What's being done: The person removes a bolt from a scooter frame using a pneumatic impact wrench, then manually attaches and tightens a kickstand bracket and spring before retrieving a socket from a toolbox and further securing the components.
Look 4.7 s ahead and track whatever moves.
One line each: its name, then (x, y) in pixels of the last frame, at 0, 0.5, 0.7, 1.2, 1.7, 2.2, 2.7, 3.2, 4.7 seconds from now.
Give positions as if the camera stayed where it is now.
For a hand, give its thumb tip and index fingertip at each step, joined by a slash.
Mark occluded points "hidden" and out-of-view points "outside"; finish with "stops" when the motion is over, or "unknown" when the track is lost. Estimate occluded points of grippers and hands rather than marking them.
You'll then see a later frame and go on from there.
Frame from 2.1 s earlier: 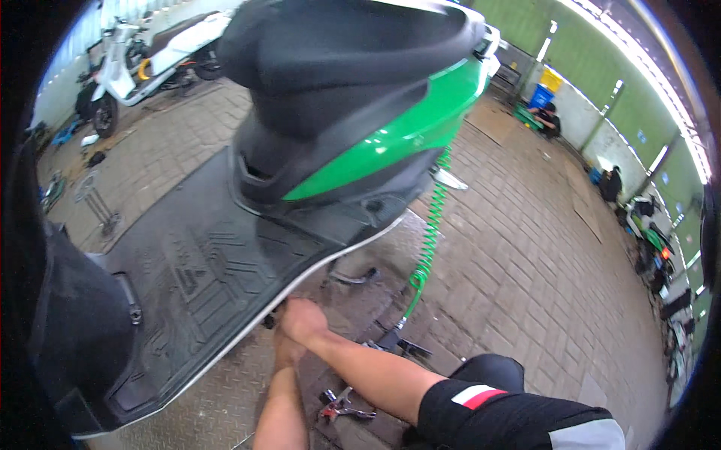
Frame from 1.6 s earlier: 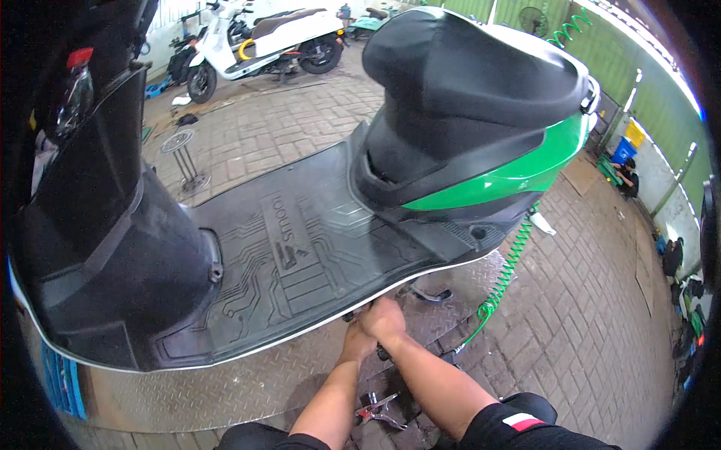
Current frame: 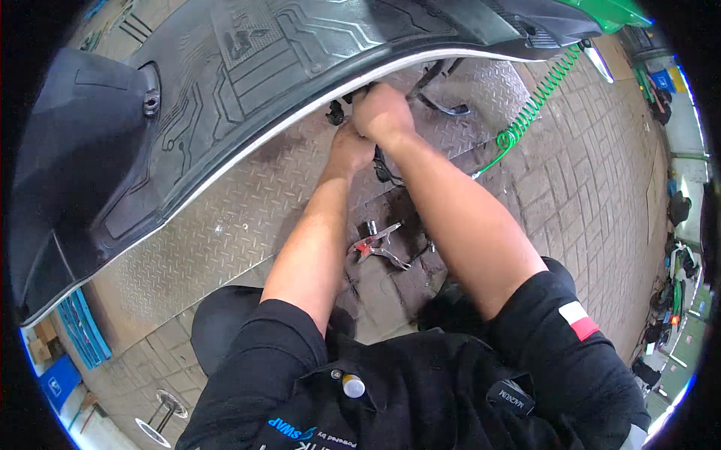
grey pneumatic impact wrench: (487, 186) (487, 186) (487, 186) (487, 186) (470, 186) (513, 162) (595, 171) (628, 172) (638, 195)
chrome socket with dark band: (370, 228) (370, 228) (370, 228) (370, 228) (371, 231) (390, 204) (510, 176) hidden (468, 192)
small chrome socket: hidden hidden hidden (434, 243) (434, 243) (415, 232) hidden hidden (414, 212)
left hand: (379, 127)/(371, 119) (374, 126)/(365, 112) (372, 131)/(360, 115) (353, 143)/(336, 134) (357, 240)/(361, 222) (386, 214)/(377, 196) (499, 195)/(482, 177) (470, 157)/(465, 167) (436, 212)/(435, 188)
right hand: (359, 93)/(367, 101) (356, 97)/(367, 103) (355, 92)/(363, 101) (452, 196)/(438, 175) (449, 208)/(441, 195) (468, 211)/(467, 201) (544, 231)/(545, 204) (531, 220)/(538, 183) (547, 243)/(556, 206)

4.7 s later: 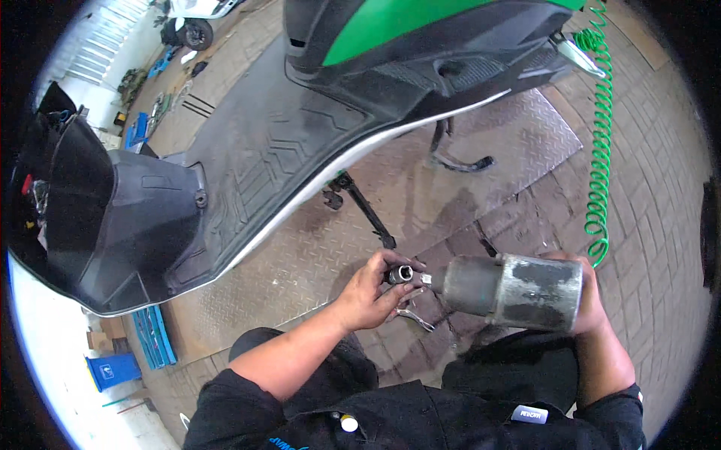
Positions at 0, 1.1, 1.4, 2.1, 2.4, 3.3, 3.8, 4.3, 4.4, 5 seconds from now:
grey pneumatic impact wrench: (518, 291) (479, 277) (476, 283) (490, 295) (488, 299) (482, 296) (480, 267) (491, 258) stops
chrome socket with dark band: (401, 274) (337, 211) (339, 196) (339, 196) (342, 186) hidden hidden hidden hidden hidden
small chrome socket: (422, 279) (396, 269) stops
left hand: (409, 286)/(407, 264) (355, 221)/(348, 205) (346, 207)/(345, 198) (345, 200)/(336, 184) (346, 201)/(347, 186) (403, 313)/(401, 303) (403, 314)/(408, 306) (388, 341)/(391, 319) (379, 366)/(380, 345) outside
right hand: (532, 316)/(545, 270) (502, 288)/(504, 268) (504, 293)/(502, 273) (516, 304)/(507, 277) (516, 308)/(506, 278) (505, 301)/(496, 280) (488, 285)/(492, 276) (494, 290)/(503, 273) (498, 318)/(509, 303) outside

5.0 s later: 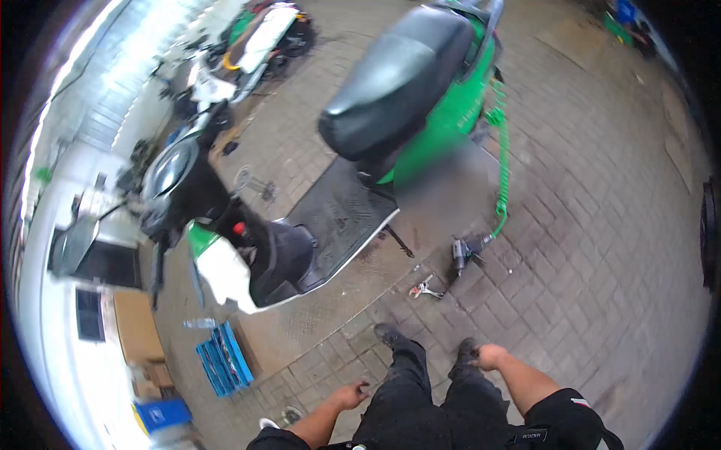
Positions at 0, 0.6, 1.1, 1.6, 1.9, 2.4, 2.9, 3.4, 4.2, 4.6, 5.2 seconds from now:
left hand: (370, 386)/(364, 378) (336, 438)/(331, 429) outside (258, 431)/(262, 430) (232, 409)/(237, 409) (235, 402)/(242, 403) stops
right hand: (473, 363)/(479, 353) (461, 334)/(466, 322) (304, 388)/(307, 375) (231, 338)/(233, 329) (197, 366)/(198, 360) (232, 372)/(231, 367) (243, 370)/(242, 364) stops

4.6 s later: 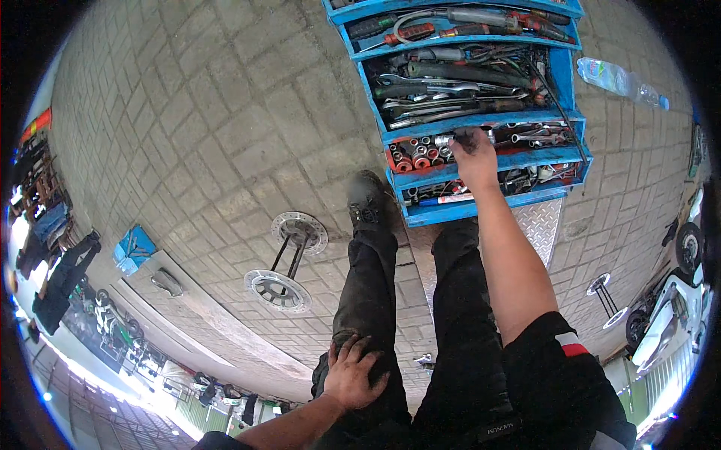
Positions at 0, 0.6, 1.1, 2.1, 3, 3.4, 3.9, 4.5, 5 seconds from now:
large chrome socket: (444, 141) (437, 140) (440, 142) (449, 138) (488, 182) outside outside outside (401, 445)
left hand: (387, 376)/(377, 352) (387, 376)/(377, 352) (388, 376)/(378, 352) (388, 375)/(378, 351) (381, 364)/(370, 339) (318, 342)/(315, 307) (318, 341)/(325, 303) (402, 418)/(417, 404) (441, 399)/(451, 386)
right hand: (451, 141)/(457, 136) (443, 146)/(449, 135) (438, 145)/(444, 136) (442, 138)/(453, 134) (495, 186)/(496, 181) (585, 429)/(595, 412) outside outside/(400, 449) (405, 436)/(406, 429)

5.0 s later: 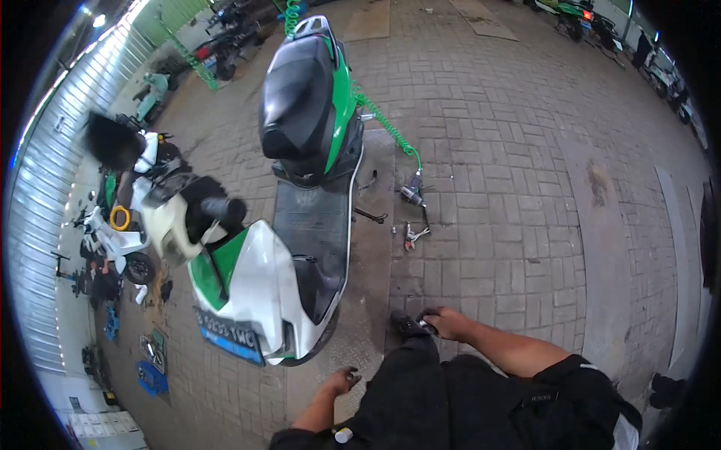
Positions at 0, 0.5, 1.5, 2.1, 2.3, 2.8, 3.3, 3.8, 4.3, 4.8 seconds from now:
large chrome socket: (427, 325) (396, 233) (354, 207) (351, 207) (351, 207) (351, 206) (350, 207) (352, 205) (352, 205) hidden
left hand: (360, 373)/(353, 364) (347, 221)/(336, 206) (348, 215)/(331, 202) unknown
right hand: (422, 316)/(421, 314) (393, 237)/(398, 238) (352, 215)/(353, 211) (354, 216)/(351, 211) (355, 215)/(351, 211) (355, 212)/(352, 210) (351, 216)/(353, 215) (369, 213)/(368, 202) (425, 185)/(414, 182) (424, 191)/(422, 190)

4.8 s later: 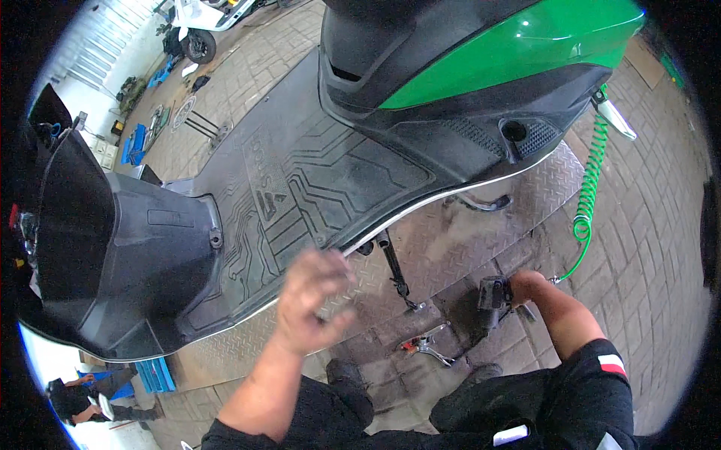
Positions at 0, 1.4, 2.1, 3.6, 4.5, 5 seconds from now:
grey pneumatic impact wrench: (493, 298) (431, 308) (426, 301) (410, 292) (406, 289) (401, 289)
large chrome socket: hidden (389, 248) (390, 247) (396, 235) stops
left hand: (361, 312)/(356, 276) (402, 260)/(418, 255) (396, 256)/(413, 250) (400, 258)/(411, 258) (408, 280)/(413, 280) (406, 280)/(412, 277)
right hand: (520, 304)/(519, 295) (472, 302)/(460, 280) (466, 297)/(455, 275) (449, 292)/(450, 283) (447, 293)/(447, 281) (440, 289)/(440, 282)

